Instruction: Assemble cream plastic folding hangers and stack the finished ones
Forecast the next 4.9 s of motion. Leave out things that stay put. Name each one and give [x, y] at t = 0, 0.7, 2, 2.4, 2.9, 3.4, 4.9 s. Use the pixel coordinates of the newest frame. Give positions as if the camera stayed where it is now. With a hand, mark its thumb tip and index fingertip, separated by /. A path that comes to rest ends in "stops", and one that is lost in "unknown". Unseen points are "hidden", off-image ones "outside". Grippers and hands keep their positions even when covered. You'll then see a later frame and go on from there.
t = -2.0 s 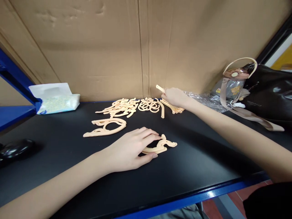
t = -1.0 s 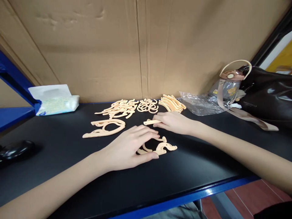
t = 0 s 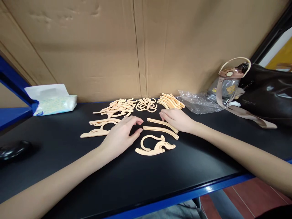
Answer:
cream hanger arm bar: [161, 130] [161, 126] [154, 128] [157, 130] [154, 132] [147, 140] [135, 142]
cream hanger arm bar: [163, 123] [162, 124] [155, 125] [161, 124] [161, 124] [165, 124] [177, 135]
cream hanger hook: [147, 138] [147, 138] [153, 133] [153, 113] [157, 114] [155, 117] [156, 118]
left hand: [141, 129]/[142, 125] [142, 129]/[143, 124] [142, 131]/[140, 131] [142, 130]/[144, 131] [133, 131]/[142, 133] [130, 132]/[134, 137] [146, 137]/[147, 134]
right hand: [161, 113]/[164, 121] [162, 128]/[160, 124] [162, 131]/[163, 132] [160, 118]/[163, 122] [166, 117]/[167, 120] [161, 120]/[163, 123] [161, 125]/[157, 124]

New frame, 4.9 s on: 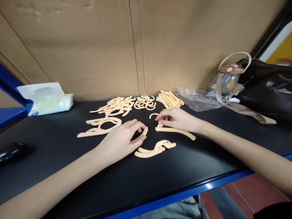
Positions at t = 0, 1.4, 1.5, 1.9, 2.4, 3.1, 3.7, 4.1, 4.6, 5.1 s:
cream hanger hook: [155, 116] [148, 118] [148, 117] [148, 118] [150, 119] [156, 117] [153, 113] [152, 115] [153, 112] [153, 119]
left hand: [145, 136]/[145, 132] [148, 134]/[141, 137] [148, 134]/[142, 137] [148, 134]/[144, 134] [150, 137]/[145, 137] [151, 135]/[148, 137] [150, 133]/[145, 132] [152, 132]/[148, 126] [153, 133]/[148, 126] [153, 134]/[150, 130]
right hand: [160, 123]/[156, 122] [153, 131]/[149, 129] [153, 131]/[149, 129] [152, 131]/[148, 129] [153, 135]/[150, 131] [154, 134]/[153, 135] [153, 129]/[148, 131] [151, 129]/[147, 126] [150, 128]/[147, 128] [150, 128]/[148, 122]

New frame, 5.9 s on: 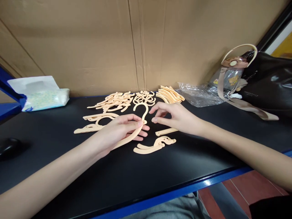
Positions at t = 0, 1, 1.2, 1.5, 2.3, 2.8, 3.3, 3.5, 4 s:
cream hanger arm bar: [128, 140] [125, 144] stops
cream hanger arm bar: [173, 130] [168, 128] [170, 126] [171, 126] [165, 127] [164, 126] [163, 127] stops
cream hanger hook: [142, 108] [139, 108] [140, 108] [140, 108] [141, 110] [145, 114] [147, 115] [146, 115] [144, 112]
left hand: [145, 123]/[145, 125] [145, 124]/[147, 122] [145, 124]/[148, 122] [145, 124]/[148, 123] [146, 125]/[149, 123] [146, 126]/[150, 126] [146, 127]/[151, 126] [146, 128]/[150, 127] [148, 128]/[149, 130]
right hand: [154, 122]/[151, 118] [167, 129]/[165, 137] [165, 120]/[165, 121] [166, 123]/[176, 121] [162, 132]/[163, 132] [157, 134]/[160, 131] [157, 137]/[160, 132] [156, 137]/[159, 132] [155, 136]/[158, 132]

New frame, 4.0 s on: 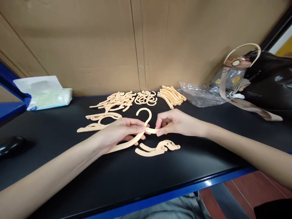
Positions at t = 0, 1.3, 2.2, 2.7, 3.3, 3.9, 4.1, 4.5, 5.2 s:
cream hanger arm bar: [126, 145] [152, 126] stops
cream hanger arm bar: [164, 128] [181, 118] [182, 118] [183, 118] [185, 117] stops
cream hanger hook: [146, 111] [163, 106] [163, 105] [164, 104] [164, 105] [164, 104] [164, 104] [163, 105] [165, 102]
cream notched hanger end piece: [156, 152] [156, 152] [155, 152] [132, 129] [127, 126] [127, 128] stops
left hand: [149, 128]/[150, 129] [146, 130]/[150, 128] [157, 156]/[159, 151] [135, 125]/[133, 131] [140, 124]/[127, 132] [147, 134]/[133, 134] [148, 135]/[133, 134] [149, 134]/[132, 136] [146, 131]/[131, 138]
right hand: [156, 136]/[159, 132] [173, 116]/[182, 119] [168, 120]/[167, 123] [170, 123]/[170, 124] [162, 118]/[169, 125] [163, 120]/[162, 124] [158, 129]/[155, 125] [156, 126]/[156, 128] [156, 125]/[156, 128]

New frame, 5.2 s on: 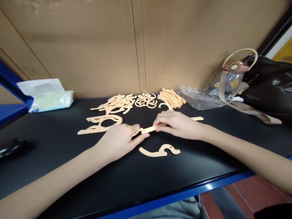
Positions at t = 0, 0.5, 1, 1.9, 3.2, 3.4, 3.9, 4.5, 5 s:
cream hanger arm bar: [155, 128] [154, 129] [154, 128] [153, 130] [149, 131] [139, 128] [129, 128] stops
cream hanger arm bar: [185, 119] [186, 120] [185, 119] [184, 119] [172, 126] [158, 137] [147, 139] [149, 136] [147, 139]
cream hanger hook: [165, 105] [165, 109] [165, 106] [164, 110] [151, 120] [148, 121] [147, 129] hidden hidden
cream notched hanger end piece: [128, 133] [128, 134] [128, 134] [127, 135] [129, 119] [139, 113] [146, 120] stops
cream notched hanger end piece: [160, 151] [160, 151] [160, 151] [160, 151] [160, 151] [160, 151] [160, 153] [173, 147] [179, 132]
left hand: [147, 134]/[132, 140] [146, 134]/[133, 142] [145, 135]/[131, 140] [142, 135]/[136, 136] [136, 127]/[144, 127] [137, 124]/[140, 121] [137, 129]/[145, 128] [153, 140]/[159, 131] [160, 142]/[162, 135]
right hand: [157, 128]/[156, 130] [156, 128]/[156, 130] [157, 129]/[156, 131] [157, 130]/[155, 132] [162, 132]/[157, 126] [161, 143]/[149, 136] [162, 150]/[161, 145] [173, 129]/[174, 133] [177, 136]/[179, 133]

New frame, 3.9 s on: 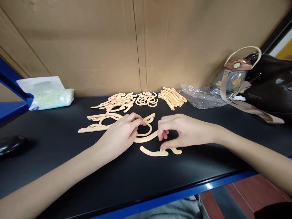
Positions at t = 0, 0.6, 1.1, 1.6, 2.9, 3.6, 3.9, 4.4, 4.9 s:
cream hanger arm bar: [130, 127] [129, 126] [130, 125] [132, 124] [131, 118] [132, 116] stops
cream hanger arm bar: [148, 138] [150, 135] [148, 138] [151, 137] [152, 133] [154, 133] [153, 131] [153, 130] [155, 131]
cream hanger hook: [148, 128] hidden hidden hidden [147, 119] [150, 117] stops
cream notched hanger end piece: [146, 119] [146, 119] [145, 119] [148, 117] [139, 109] [139, 107] [138, 106] stops
cream notched hanger end piece: [161, 151] [174, 146] [181, 131] [178, 129] [183, 131] [184, 132] [186, 134] stops
left hand: [137, 127]/[146, 127] [154, 139]/[160, 130] [161, 141]/[162, 134] [163, 135]/[163, 137] [164, 134]/[170, 130] [165, 135]/[172, 129] [165, 133]/[169, 133] [165, 133]/[170, 129] [166, 134]/[170, 130]
right hand: [163, 149]/[162, 144] [174, 128]/[175, 131] [178, 135]/[180, 132] [177, 134]/[176, 133] [175, 136]/[172, 133] [176, 138]/[170, 132] [177, 140]/[171, 133] [175, 136]/[171, 131] [176, 135]/[173, 133]

